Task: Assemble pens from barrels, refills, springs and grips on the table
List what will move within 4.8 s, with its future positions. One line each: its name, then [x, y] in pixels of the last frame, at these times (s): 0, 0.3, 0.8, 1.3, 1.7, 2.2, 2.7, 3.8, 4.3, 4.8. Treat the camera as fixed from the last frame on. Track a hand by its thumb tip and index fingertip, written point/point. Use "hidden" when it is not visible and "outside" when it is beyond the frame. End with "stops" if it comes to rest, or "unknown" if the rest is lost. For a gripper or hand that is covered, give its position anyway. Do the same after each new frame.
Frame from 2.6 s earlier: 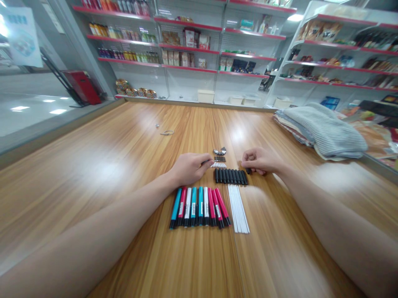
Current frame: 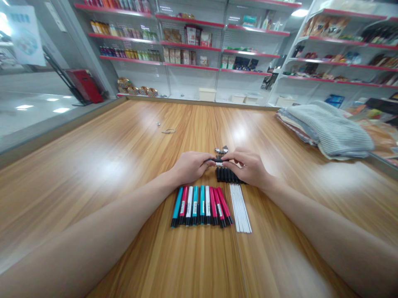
right hand: [226, 164]/[223, 160] [225, 164]/[222, 160] [225, 164]/[222, 160] [225, 165]/[223, 161] [224, 165]/[223, 161] [225, 164]/[224, 163] [225, 165]/[227, 168] [234, 159]/[229, 158] [225, 165]/[230, 168] [224, 166]/[231, 170]

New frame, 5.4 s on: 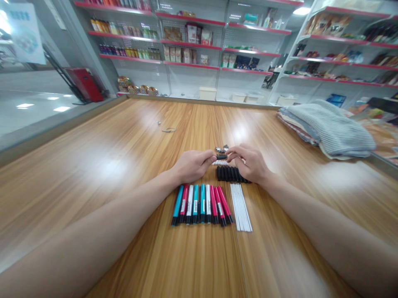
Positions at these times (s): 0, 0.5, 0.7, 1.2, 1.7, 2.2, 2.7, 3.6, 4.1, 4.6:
teal pen barrel: [208, 159] [207, 157] [207, 157] [205, 155] [204, 154] [189, 147] [192, 148] [191, 148] [197, 144] [202, 147]
black pen grip: [221, 156] [221, 155] [220, 154] [220, 152] [217, 150] [182, 129] [190, 130] [189, 130] [203, 134] [210, 141]
silver pen tip: hidden hidden hidden hidden hidden hidden hidden hidden [250, 161] [239, 154]
left hand: [215, 159]/[214, 161] [216, 159]/[215, 157] [215, 157]/[212, 160] [215, 156]/[214, 155] [213, 153]/[212, 154] [186, 131]/[189, 135] [192, 133]/[194, 137] [192, 134]/[195, 137] [203, 140]/[205, 141] [208, 146]/[210, 147]
right hand: [237, 159]/[226, 155] [239, 160]/[227, 157] [240, 160]/[228, 157] [240, 160]/[228, 158] [238, 155]/[231, 156] [240, 154]/[232, 153] [237, 153]/[230, 139] [240, 150]/[236, 137] [259, 140]/[252, 146] [241, 154]/[241, 155]

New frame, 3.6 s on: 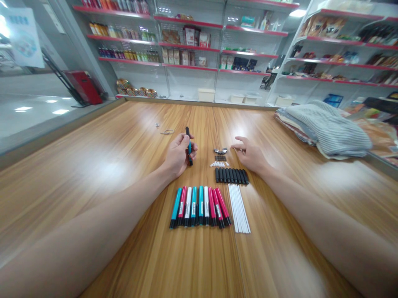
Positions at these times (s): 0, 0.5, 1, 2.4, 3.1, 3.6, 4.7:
teal pen barrel: [189, 150] [195, 146] [200, 149] [207, 157] [205, 160] [205, 161] [207, 163]
black pen grip: [187, 132] [201, 137] [208, 143] [215, 156] [216, 158] [216, 159] [216, 162]
silver pen tip: hidden [249, 162] [238, 155] [221, 156] [220, 157] [221, 159] [222, 162]
left hand: [190, 136]/[193, 139] [201, 142]/[203, 143] [206, 148]/[208, 149] [211, 159]/[210, 162] [214, 162]/[215, 158] [215, 163]/[214, 162] [217, 166]/[213, 161]
right hand: [238, 151]/[234, 139] [257, 141]/[250, 147] [240, 155]/[239, 156] [226, 162]/[222, 159] [226, 161]/[219, 158] [225, 162]/[221, 161] [225, 163]/[227, 167]

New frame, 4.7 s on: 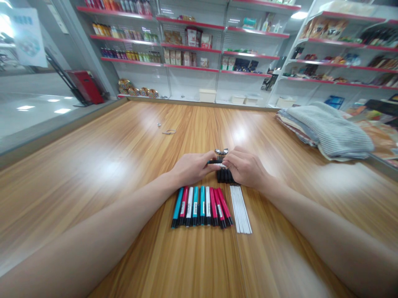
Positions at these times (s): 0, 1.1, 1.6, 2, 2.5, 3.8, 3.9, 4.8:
teal pen barrel: [208, 163] [208, 161] [208, 161] [209, 162] [209, 162] [206, 165] [206, 165] [203, 144]
black pen grip: [217, 162] [218, 161] [219, 161] [219, 162] [219, 162] [218, 165] [218, 165] [217, 152]
left hand: [218, 166]/[214, 161] [217, 166]/[215, 162] [216, 164]/[217, 161] [215, 163]/[215, 161] [214, 163]/[215, 162] [214, 166]/[213, 165] [214, 166]/[212, 165] [197, 140]/[194, 137]

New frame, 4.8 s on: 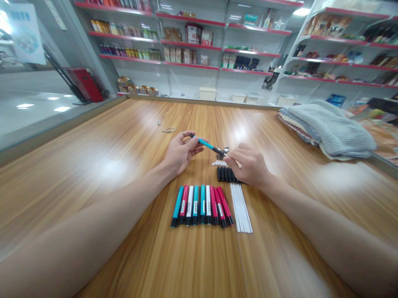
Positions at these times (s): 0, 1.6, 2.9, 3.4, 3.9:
teal pen barrel: [203, 142] [179, 143] [182, 155] [182, 155] [172, 145]
black pen grip: [218, 151] [173, 127] [182, 143] [182, 143] [179, 142]
silver pen tip: [225, 156] [172, 123] [182, 138] stops
left hand: [198, 139]/[194, 135] [178, 134]/[172, 123] unknown
right hand: [228, 160]/[231, 165] [246, 156]/[254, 168] [247, 150]/[250, 161] [243, 152]/[248, 163] [244, 152]/[247, 162]

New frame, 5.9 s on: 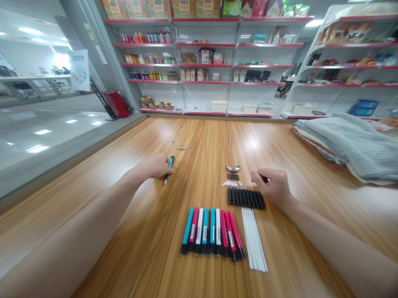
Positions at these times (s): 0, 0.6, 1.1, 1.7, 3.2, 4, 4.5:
black pen grip: [167, 176] [161, 178] [163, 180] hidden [158, 178] [162, 179] [164, 178]
silver pen tip: [165, 183] [157, 183] [160, 185] hidden [155, 184] [159, 185] [161, 185]
left hand: [172, 172]/[169, 170] [168, 174]/[167, 172] [175, 173]/[166, 173] [181, 194]/[164, 193] [134, 155]/[120, 146] [173, 171]/[159, 175] [173, 172]/[161, 177]

